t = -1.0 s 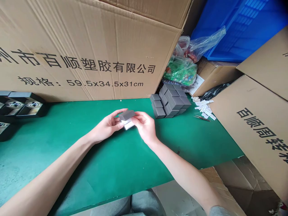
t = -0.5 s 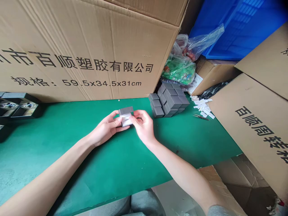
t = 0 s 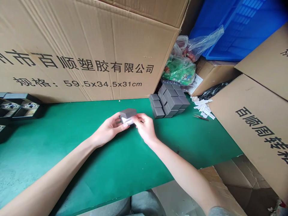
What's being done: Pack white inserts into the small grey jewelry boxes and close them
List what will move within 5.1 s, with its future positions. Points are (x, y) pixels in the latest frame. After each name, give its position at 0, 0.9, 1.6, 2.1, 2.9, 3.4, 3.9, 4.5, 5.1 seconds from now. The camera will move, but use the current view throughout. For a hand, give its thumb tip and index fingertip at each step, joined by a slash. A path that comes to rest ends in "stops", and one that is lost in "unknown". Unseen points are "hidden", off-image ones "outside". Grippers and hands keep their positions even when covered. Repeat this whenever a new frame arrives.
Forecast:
left hand: (130, 125)/(131, 113) (130, 127)/(133, 116) (127, 119)/(132, 113) stops
right hand: (132, 116)/(132, 117) (132, 118)/(133, 122) (131, 117)/(131, 115) (130, 119)/(131, 117) (127, 121)/(127, 112) (128, 117)/(127, 115) stops

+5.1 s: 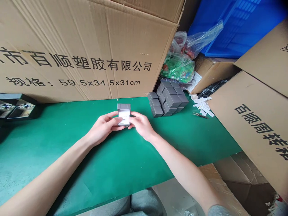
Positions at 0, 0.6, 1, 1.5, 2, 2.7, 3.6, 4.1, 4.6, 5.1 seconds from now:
small grey jewelry box: (124, 115) (129, 118) (129, 118) (128, 118) (126, 118) (124, 120) (123, 116) (143, 98) (148, 94) (148, 94)
left hand: (123, 118)/(125, 115) (127, 128)/(130, 116) (129, 129)/(129, 120) (128, 129)/(127, 121) (127, 127)/(125, 121) (126, 124)/(125, 121) (126, 120)/(124, 115) (122, 115)/(124, 111) (121, 117)/(124, 113) (122, 118)/(125, 114)
right hand: (126, 117)/(125, 114) (136, 108)/(133, 113) (136, 108)/(132, 115) (135, 110)/(131, 116) (132, 114)/(127, 114) (127, 120)/(126, 113) (126, 122)/(122, 110) (146, 105)/(141, 96) (153, 96)/(148, 95) (154, 97)/(149, 97)

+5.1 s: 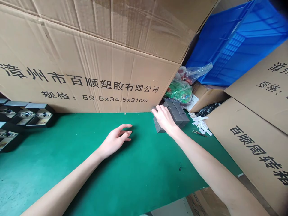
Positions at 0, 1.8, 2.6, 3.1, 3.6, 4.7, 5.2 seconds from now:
small grey jewelry box: hidden outside outside outside (108, 133) (126, 126) (125, 128)
left hand: (132, 131)/(133, 127) (132, 134)/(135, 133) (124, 127)/(128, 126) (124, 126)/(128, 126) (119, 121)/(124, 125) (126, 126)/(127, 121) (128, 132)/(128, 120)
right hand: (159, 113)/(154, 113) outside outside outside (106, 147)/(99, 146) (131, 134)/(130, 130) (135, 130)/(134, 128)

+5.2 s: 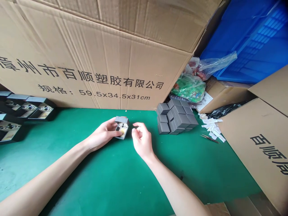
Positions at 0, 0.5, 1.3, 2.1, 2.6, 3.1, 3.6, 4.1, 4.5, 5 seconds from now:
left hand: (124, 132)/(127, 118) (123, 132)/(126, 119) (122, 131)/(127, 120) (119, 121)/(126, 121) (120, 120)/(127, 120) (121, 118)/(126, 119) stops
right hand: (134, 129)/(132, 127) (134, 129)/(133, 127) (136, 128)/(134, 127) (134, 129)/(132, 130) (133, 129)/(131, 130) (132, 131)/(129, 131) (171, 149)/(168, 150) (210, 130)/(209, 128) (209, 130)/(209, 131) (209, 131)/(207, 133)

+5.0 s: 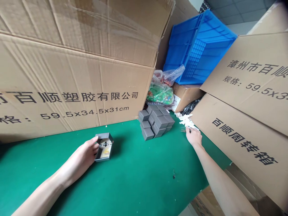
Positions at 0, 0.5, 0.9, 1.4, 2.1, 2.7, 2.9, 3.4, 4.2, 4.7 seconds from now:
small grey jewelry box: (104, 147) (103, 148) (104, 147) (106, 146) (107, 148) (106, 151) (106, 151) (110, 149) (112, 152) (112, 149)
white box insert: hidden (192, 132) (140, 140) (119, 141) (108, 146) (105, 149) (106, 149) (109, 148) stops
left hand: (102, 136)/(108, 135) (101, 136)/(108, 136) (100, 136)/(109, 136) (102, 139)/(109, 137) (105, 146)/(109, 138) (110, 151)/(112, 144) (110, 151)/(113, 140) (111, 152)/(113, 137) (110, 154)/(114, 138) (111, 152)/(115, 139)
right hand: (187, 127)/(186, 130) (190, 132)/(188, 128) (151, 138)/(145, 138) (124, 137)/(124, 139) (110, 161)/(105, 151) (109, 163)/(103, 155) (114, 154)/(112, 154) (110, 151)/(109, 147) (113, 152)/(108, 149) (109, 152)/(114, 139)

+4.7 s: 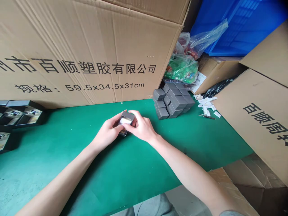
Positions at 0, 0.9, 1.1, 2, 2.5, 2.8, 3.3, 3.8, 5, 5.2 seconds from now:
left hand: (126, 125)/(129, 114) (124, 126)/(128, 112) (121, 124)/(126, 112) (122, 125)/(128, 116) (121, 122)/(125, 116) (121, 122)/(125, 117) (122, 122)/(126, 116) (122, 124)/(125, 115) (121, 123)/(123, 115) (120, 123)/(123, 115)
right hand: (124, 124)/(128, 114) (131, 119)/(128, 114) (132, 121)/(127, 109) (132, 122)/(126, 113) (131, 120)/(127, 113) stops

